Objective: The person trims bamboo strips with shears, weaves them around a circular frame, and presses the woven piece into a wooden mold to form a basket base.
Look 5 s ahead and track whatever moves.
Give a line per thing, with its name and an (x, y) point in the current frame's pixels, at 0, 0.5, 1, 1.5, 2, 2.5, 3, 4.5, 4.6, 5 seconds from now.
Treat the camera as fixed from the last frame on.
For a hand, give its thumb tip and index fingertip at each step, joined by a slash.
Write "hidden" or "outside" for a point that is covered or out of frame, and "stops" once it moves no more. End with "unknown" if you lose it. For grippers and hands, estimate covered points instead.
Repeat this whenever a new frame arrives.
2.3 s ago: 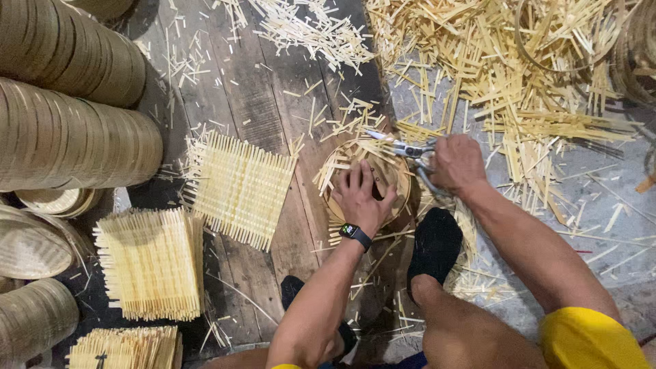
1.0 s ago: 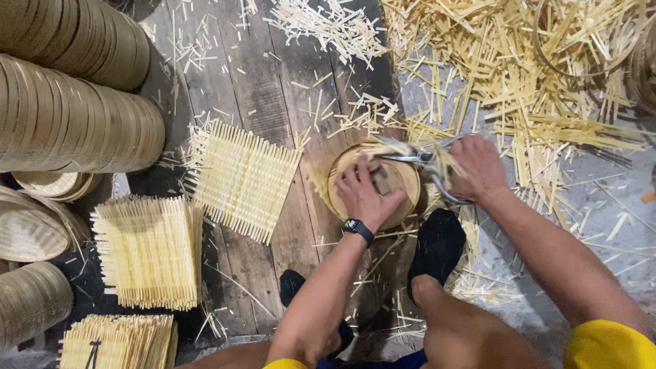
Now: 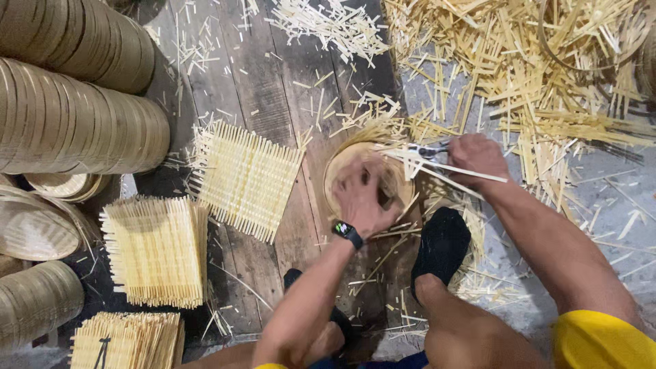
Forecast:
metal shears: (428, 153) (430, 151) (435, 147) (515, 114) (484, 195) (467, 124) stops
round wooden mold with handle: (371, 184) (370, 187) (370, 190) (372, 185) (372, 185) (385, 196) (385, 196) (380, 178) (383, 175) (388, 176)
round woven bamboo tray: (369, 180) (367, 183) (367, 187) (368, 182) (372, 182) (384, 190) (388, 193) (369, 165) stops
left hand: (398, 202)/(378, 161) (390, 204)/(380, 161) (383, 218)/(393, 180) (394, 191)/(378, 163) (388, 187)/(361, 159) (374, 145)/(368, 146) (376, 148)/(370, 148) (354, 190)/(345, 167) (348, 183)/(346, 158) (346, 171)/(348, 154)
right hand: (452, 160)/(460, 154) (456, 157)/(465, 151) (454, 154)/(468, 154) (498, 132)/(520, 143) (490, 198)/(499, 197) (436, 171)/(454, 156) (421, 175)/(430, 176) (399, 183)/(409, 165) (390, 180)/(401, 166) (405, 182)/(402, 174)

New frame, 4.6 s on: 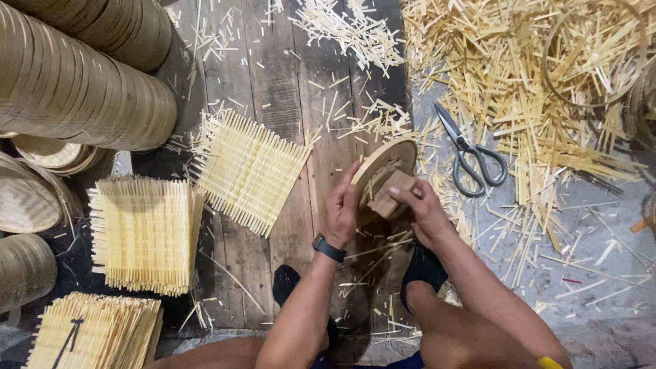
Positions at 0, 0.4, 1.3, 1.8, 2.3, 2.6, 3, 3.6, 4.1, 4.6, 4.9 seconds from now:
round wooden mold with handle: (388, 182) (392, 184) (394, 187) (377, 182) (363, 184) hidden hidden hidden hidden hidden hidden
round woven bamboo tray: (382, 169) (384, 170) outside stops
woven bamboo mat: (251, 171) (251, 171) (251, 171) (252, 166) (291, 118) (365, 178) stops
thin bamboo hoop: (594, 53) (594, 53) (594, 53) (594, 53) (594, 53) (594, 53) (594, 53) (594, 53) outside (493, 345) (420, 316)
left hand: (358, 185)/(357, 160) (353, 173)/(356, 158) (364, 181)/(364, 177) (291, 202)/(266, 178) (307, 181)/(307, 165) (360, 244)/(367, 226) (322, 184)/(317, 176) (323, 187)/(314, 178) (338, 155)/(312, 132) (411, 218)/(422, 212) (361, 164)/(364, 220)
right hand: (396, 188)/(404, 177) (410, 192)/(404, 184) (441, 182)/(411, 178) (406, 199)/(404, 193) (397, 191)/(392, 193) (405, 187)/(409, 176) (406, 187)/(414, 178) (565, 123)/(574, 111) (618, 90)/(615, 76) (471, 224)/(485, 212) (386, 233)/(383, 227)

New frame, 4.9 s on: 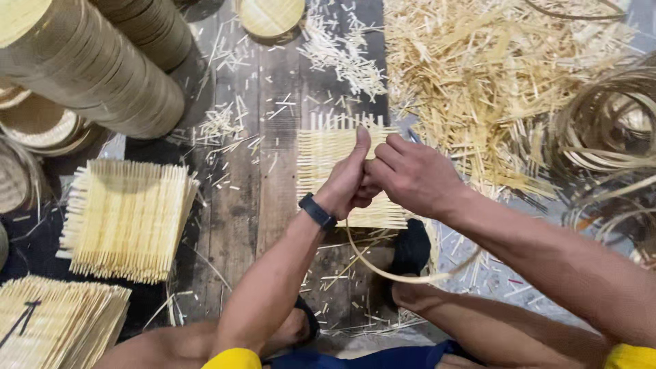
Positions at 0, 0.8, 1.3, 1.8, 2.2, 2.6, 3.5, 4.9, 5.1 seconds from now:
woven bamboo mat: (346, 172) (346, 172) (346, 172) (346, 172) (346, 172) (346, 172) (346, 172) (337, 165) (334, 163)
thin bamboo hoop: (412, 223) (363, 194) (357, 176) (341, 179) (339, 180) (341, 176) (341, 183) (339, 181) (335, 177)
left hand: (357, 128)/(356, 177) (329, 140)/(329, 159) (298, 145)/(315, 157) (297, 174)/(293, 171) (300, 184)/(293, 181) (302, 183)/(296, 181) (302, 187)/(297, 186) (336, 127)/(328, 138) (335, 128)/(327, 139)
right hand: (378, 178)/(378, 169) (395, 146)/(384, 152) (415, 136)/(396, 155) (384, 167)/(387, 162) (382, 171)/(384, 165) (382, 167)/(386, 161) (377, 171)/(381, 167) (346, 128)/(346, 129) (351, 123)/(357, 133)

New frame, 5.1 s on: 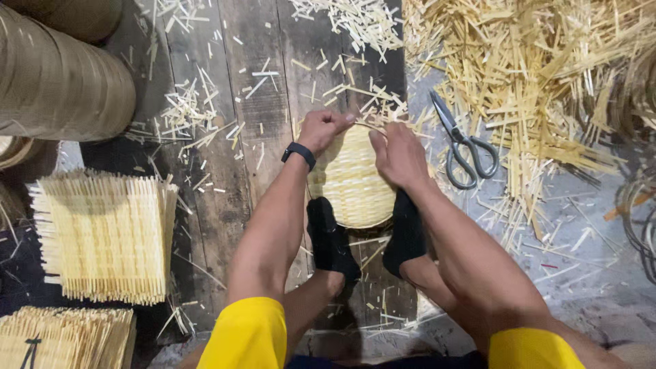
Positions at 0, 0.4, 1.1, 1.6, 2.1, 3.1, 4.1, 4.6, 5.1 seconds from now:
metal shears: (458, 136) (458, 136) (458, 136) (458, 136) (443, 153) (399, 229) (412, 185) stops
round wooden mold with handle: hidden hidden hidden hidden (353, 237) (354, 229) (368, 227) stops
woven bamboo mat: (355, 176) (356, 179) (361, 182) (366, 196) (345, 217) (344, 212) (357, 213) stops
thin bamboo hoop: (356, 174) (356, 179) (360, 182) (364, 193) hidden hidden hidden hidden hidden
left hand: (353, 119)/(344, 131) (351, 123)/(342, 134) (329, 126)/(322, 146) (352, 160)/(337, 158) (316, 244)/(319, 229) (366, 223)/(324, 179) (369, 229)/(343, 179) (361, 240)/(360, 185) (367, 218)/(331, 180)
right hand: (376, 125)/(384, 133) (372, 120)/(379, 144) (382, 120)/(378, 141) (516, 135)/(536, 156) (454, 197)/(471, 180) (397, 241)/(399, 249) (427, 203)/(444, 195) (421, 200)/(445, 188) (419, 199)/(447, 190)

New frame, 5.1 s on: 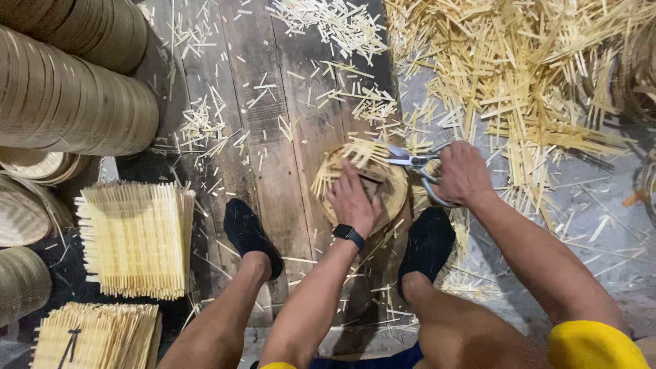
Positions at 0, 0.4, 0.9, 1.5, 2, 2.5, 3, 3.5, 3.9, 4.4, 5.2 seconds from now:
metal shears: (417, 162) (417, 156) (404, 157) (424, 163) (410, 154) (412, 157) (420, 157) (486, 122) (478, 125) stops
woven bamboo mat: (363, 187) (365, 184) (364, 188) (360, 185) (362, 182) (359, 184) (358, 185) (362, 187) (377, 194) (372, 192) (369, 188)
left hand: (377, 194)/(340, 158) (363, 201)/(361, 153) (358, 209)/(377, 163) (373, 212)/(350, 158) (382, 203)/(357, 151) (388, 192)/(351, 157) (380, 214)/(374, 164) (349, 149)/(341, 145) (373, 154)/(369, 152) (331, 188)/(327, 187) (350, 212)/(352, 206)
right hand: (428, 174)/(456, 163) (429, 171)/(452, 163) (426, 167)/(439, 154) (441, 164)/(452, 157) (433, 167)/(445, 154) (431, 160)/(444, 158) (441, 170)/(448, 166) (469, 160)/(489, 143) (406, 180)/(413, 180) (408, 193)/(411, 191) (401, 203)/(402, 203)

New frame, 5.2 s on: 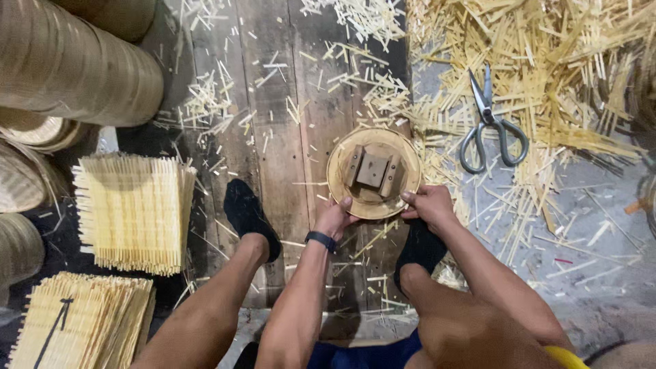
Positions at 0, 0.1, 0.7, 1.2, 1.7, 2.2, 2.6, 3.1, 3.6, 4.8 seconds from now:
round wooden mold with handle: (374, 173) (372, 172) (392, 174) (390, 177) (445, 174) (379, 174) (360, 165) (364, 167) (365, 166) hidden
woven bamboo mat: (374, 173) (372, 171) (387, 158) (374, 158) (348, 162) outside hidden hidden hidden hidden
woven bamboo mat: (132, 214) (132, 214) (132, 214) (132, 214) (132, 214) (132, 214) (124, 213) (166, 181) (158, 181) (374, 161)
left hand: (350, 198)/(352, 192) (348, 196)/(351, 191) (366, 160)/(366, 143) (340, 142)/(345, 136) (315, 177)/(314, 174) (346, 161)/(343, 155) (191, 193)/(146, 179) (221, 188)/(217, 188) (173, 163)/(169, 158) (323, 170)/(315, 171)
right hand: (403, 192)/(403, 192) (402, 192)/(402, 194) (391, 175)/(389, 166) (400, 180)/(398, 167) (468, 183)/(455, 167) (425, 167)/(401, 168) (403, 185)/(397, 191) (406, 189)/(396, 200) (413, 188)/(400, 199) (428, 172)/(433, 169)

